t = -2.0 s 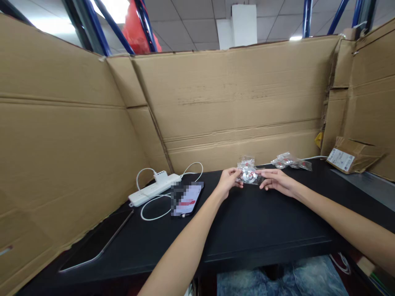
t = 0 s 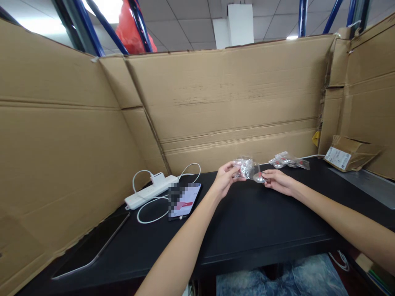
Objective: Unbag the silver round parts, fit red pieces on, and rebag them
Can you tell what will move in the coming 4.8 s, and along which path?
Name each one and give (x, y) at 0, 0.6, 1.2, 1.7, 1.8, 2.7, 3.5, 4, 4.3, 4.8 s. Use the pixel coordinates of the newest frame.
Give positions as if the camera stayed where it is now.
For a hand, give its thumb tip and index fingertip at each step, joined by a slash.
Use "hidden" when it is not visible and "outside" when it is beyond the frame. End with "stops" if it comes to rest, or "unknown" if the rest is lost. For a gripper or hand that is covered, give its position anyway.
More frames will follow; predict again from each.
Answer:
clear plastic zip bag: (246, 169) (242, 183) (229, 179) (224, 178) (225, 181) (224, 184) stops
silver round metal disc: hidden hidden hidden hidden hidden hidden (253, 176) (255, 186) stops
silver round metal disc: (259, 178) (270, 177) (270, 177) (270, 178) (270, 178) (259, 181) (263, 181) (265, 183) (267, 185) (265, 183)
small red piece: hidden (272, 177) (272, 177) (271, 177) (271, 178) hidden (256, 181) (266, 185) hidden hidden
left hand: (242, 166)/(241, 166) (242, 186)/(243, 187) (249, 188)/(247, 181) (249, 184)/(241, 173) (248, 186)/(241, 179) (262, 183)/(257, 181) (253, 181)/(252, 181) (251, 190)/(254, 189) (252, 184)/(255, 186) (249, 188)/(252, 189)
right hand: (260, 175)/(262, 176) (265, 171)/(266, 172) (265, 171)/(265, 172) (265, 172)/(264, 173) (265, 172)/(264, 173) (256, 179)/(257, 178) (260, 175)/(262, 175) (263, 177)/(262, 181) (265, 182)/(265, 184) (267, 183)/(267, 187)

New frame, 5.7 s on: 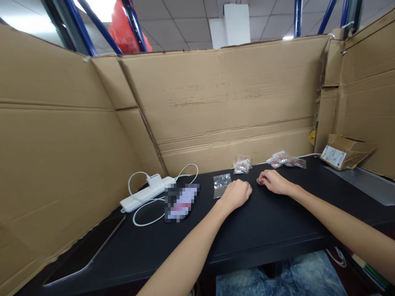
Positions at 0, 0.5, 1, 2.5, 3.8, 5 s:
small red piece: (261, 180) (260, 180) (259, 181) (253, 177) stops
left hand: (250, 186)/(247, 194) (248, 186)/(248, 191) (247, 187)/(250, 189) (254, 182)/(255, 172) (255, 183)/(254, 177) (254, 175)/(250, 175)
right hand: (264, 180)/(261, 184) (263, 181)/(261, 184) (265, 180)/(257, 184) (255, 175)/(254, 174) (255, 179)/(251, 183) (252, 178)/(249, 177)

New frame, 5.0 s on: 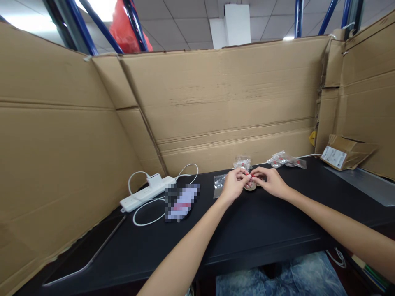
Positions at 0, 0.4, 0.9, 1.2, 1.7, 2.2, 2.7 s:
small red piece: (251, 176) (252, 177) (253, 177) (264, 171) (269, 177) hidden hidden
left hand: (254, 175)/(250, 175) (255, 176)/(253, 176) (253, 177)/(253, 178) (250, 179)/(251, 181) (255, 187)/(251, 186) (252, 186)/(253, 182) (250, 180)/(249, 179)
right hand: (252, 178)/(250, 177) (253, 178)/(252, 178) (253, 177)/(253, 179) (266, 171)/(266, 173) (271, 177)/(273, 178) (259, 182)/(256, 173) (259, 178)/(259, 177)

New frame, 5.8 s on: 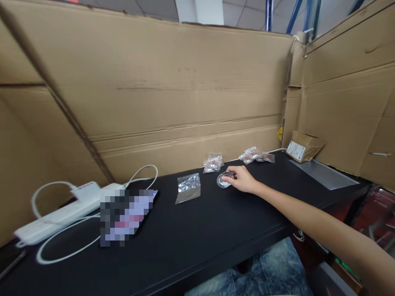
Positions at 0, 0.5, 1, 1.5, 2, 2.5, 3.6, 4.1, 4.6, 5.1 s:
right hand: (221, 178)/(228, 180) (223, 178)/(229, 180) (222, 178)/(227, 181) (220, 178)/(220, 185) (218, 186)/(226, 191) (220, 180)/(228, 187) (222, 178)/(220, 182) (218, 178)/(222, 184) (219, 179)/(222, 183) (217, 174)/(220, 176)

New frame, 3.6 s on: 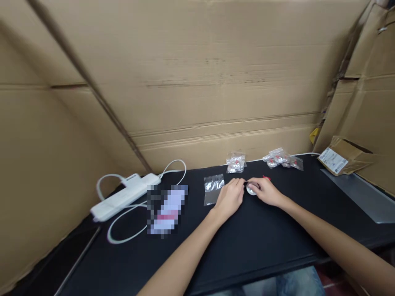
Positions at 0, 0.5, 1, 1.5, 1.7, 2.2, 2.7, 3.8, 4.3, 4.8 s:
silver round metal disc: (245, 183) (239, 183) (238, 183) (241, 184) (243, 186) (238, 184) (237, 180) (239, 181) (242, 182) (243, 181)
silver round metal disc: (252, 188) (249, 185) (250, 185) (246, 182) (246, 182) (253, 175) (253, 185) (253, 185) hidden hidden
small red piece: (267, 178) hidden hidden hidden hidden hidden hidden (257, 170) (248, 180) (249, 180)
left hand: (243, 186)/(247, 187) (241, 183)/(242, 187) (239, 185)/(240, 186) (247, 181)/(247, 185) (251, 183)/(250, 186) (242, 182)/(242, 187) (237, 179)/(239, 180) (236, 177)/(240, 179) (243, 177)/(248, 182) (246, 179)/(251, 181)
right hand: (249, 185)/(247, 187) (244, 183)/(247, 187) (246, 184)/(247, 187) (245, 180)/(246, 180) (244, 182)/(247, 185) (251, 174)/(251, 177) (260, 171)/(258, 174) (257, 167)/(259, 170) (247, 180)/(248, 178) (246, 183)/(244, 181)

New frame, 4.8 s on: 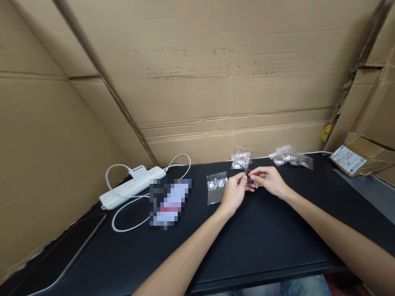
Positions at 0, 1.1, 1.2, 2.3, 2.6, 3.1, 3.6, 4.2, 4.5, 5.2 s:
left hand: (251, 174)/(256, 177) (253, 176)/(256, 176) (253, 177)/(256, 176) (255, 178)/(255, 174) (255, 180)/(254, 174) (250, 177)/(250, 175) (250, 178)/(250, 176) (249, 181)/(249, 177) (247, 183)/(248, 178) (248, 177)/(243, 177)

